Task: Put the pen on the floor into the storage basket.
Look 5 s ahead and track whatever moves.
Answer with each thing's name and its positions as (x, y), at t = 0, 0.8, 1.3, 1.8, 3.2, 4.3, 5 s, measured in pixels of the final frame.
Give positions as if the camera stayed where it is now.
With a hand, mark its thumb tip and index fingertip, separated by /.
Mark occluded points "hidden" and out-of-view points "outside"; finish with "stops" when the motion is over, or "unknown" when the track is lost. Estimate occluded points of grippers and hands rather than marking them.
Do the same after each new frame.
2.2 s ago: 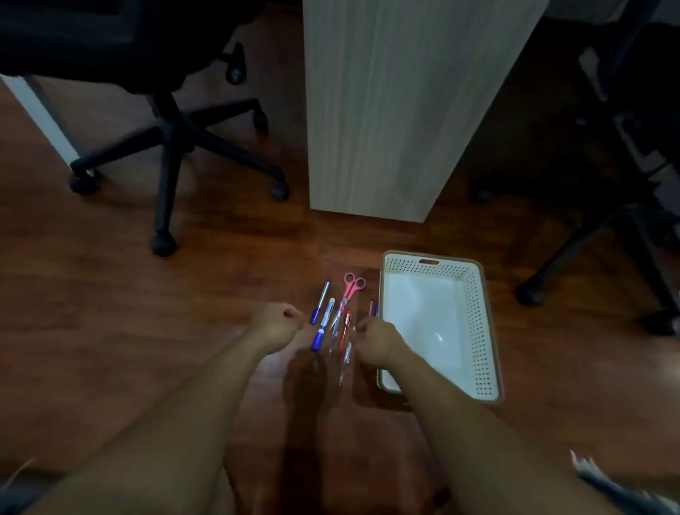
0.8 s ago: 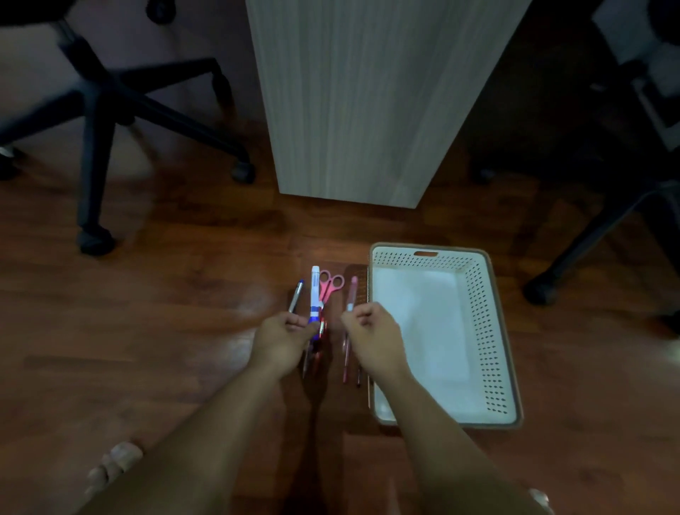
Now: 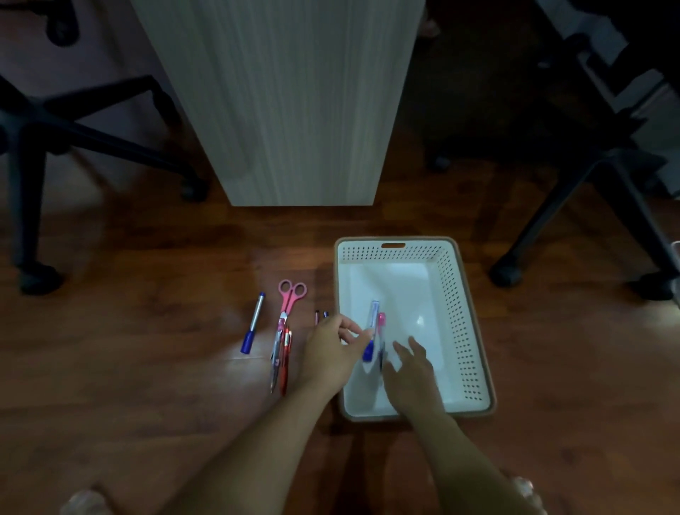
slim blue and silver marker: (253, 323) (253, 323) (253, 323) (253, 323) (256, 309) (252, 323) (377, 318)
thin pink pencil: (317, 319) (302, 342) (258, 346) (260, 333) (348, 352) hidden hidden
thin blue pencil: (325, 315) (325, 315) (305, 341) (295, 354) (398, 349) stops
red pen: (285, 361) (285, 361) (285, 361) (285, 361) (285, 361) (297, 347) (405, 339)
left hand: (370, 329)/(357, 336) (316, 358)/(306, 363) (270, 359)/(263, 361) (275, 345)/(271, 346) (262, 309)/(274, 315) (263, 341)/(259, 345) (381, 332)/(370, 335)
right hand: (384, 357)/(393, 343) (319, 323)/(320, 337) unknown

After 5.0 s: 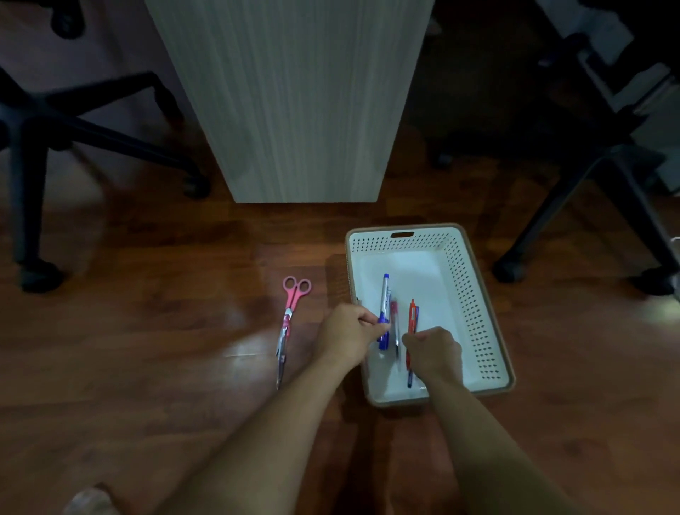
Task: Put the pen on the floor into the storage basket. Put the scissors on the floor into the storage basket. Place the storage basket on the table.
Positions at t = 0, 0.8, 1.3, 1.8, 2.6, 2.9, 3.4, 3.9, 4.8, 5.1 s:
slim blue and silver marker: (384, 312) hidden hidden hidden (365, 318) stops
clear pen with pink cap: (283, 349) (279, 337) (266, 340) (246, 335) (338, 262) (381, 283) (288, 291) stops
pink-handled scissors: (292, 302) (292, 302) (286, 301) (290, 308) (375, 259) (399, 306) (316, 312) stops
white storage basket with brown rim: (425, 312) (425, 312) (425, 312) (425, 312) (425, 312) (425, 312) (406, 313) (340, 316) (338, 303) (334, 229)
left hand: (388, 327)/(376, 330) (289, 328)/(271, 336) (263, 363)/(256, 362) (242, 350)/(241, 352) (335, 274)/(333, 275) (380, 290)/(374, 291) (347, 299)/(339, 276) (284, 286)/(289, 292) (276, 281)/(284, 283) (205, 176)/(226, 180)
right hand: (411, 339)/(410, 354) (349, 282)/(349, 290) (279, 310)/(292, 321) (300, 316)/(304, 304) (367, 267)/(379, 283) (390, 309)/(409, 329) (453, 272)/(460, 263) (397, 298)/(396, 300) (401, 287)/(391, 297) (460, 202)/(439, 219)

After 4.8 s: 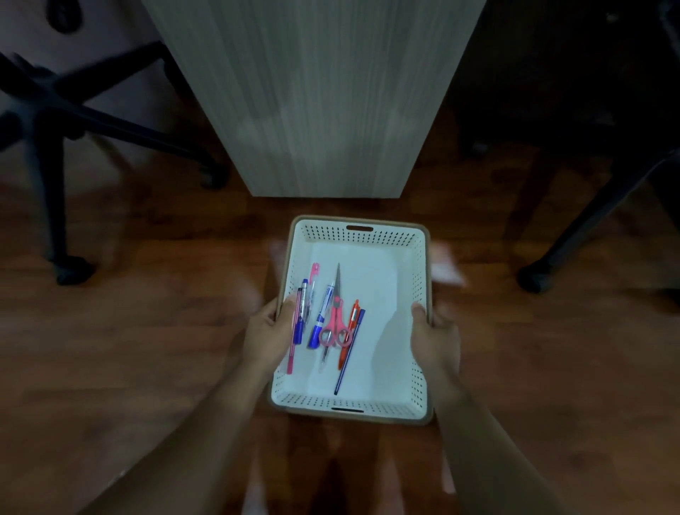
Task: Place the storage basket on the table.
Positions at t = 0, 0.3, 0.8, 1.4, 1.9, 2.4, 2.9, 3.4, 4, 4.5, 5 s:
left hand: (295, 297)/(302, 296) (224, 264)/(245, 269) unknown
right hand: (419, 305)/(408, 312) (490, 280)/(465, 282) unknown

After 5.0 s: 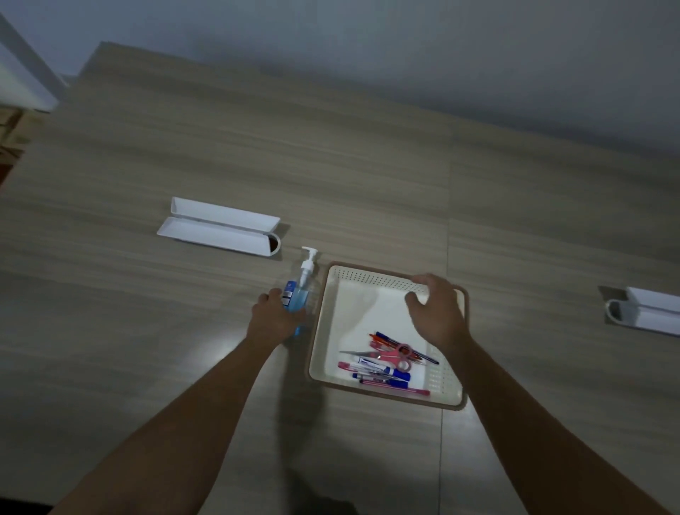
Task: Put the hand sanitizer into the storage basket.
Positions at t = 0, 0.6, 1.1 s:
blue hand sanitizer pump bottle: (297, 294) (277, 315) (269, 337)
left hand: (304, 312)/(282, 301) (289, 339)/(266, 314) (281, 367)/(247, 329)
right hand: (409, 295)/(412, 282) (284, 314)/(286, 291) (290, 351)/(299, 317)

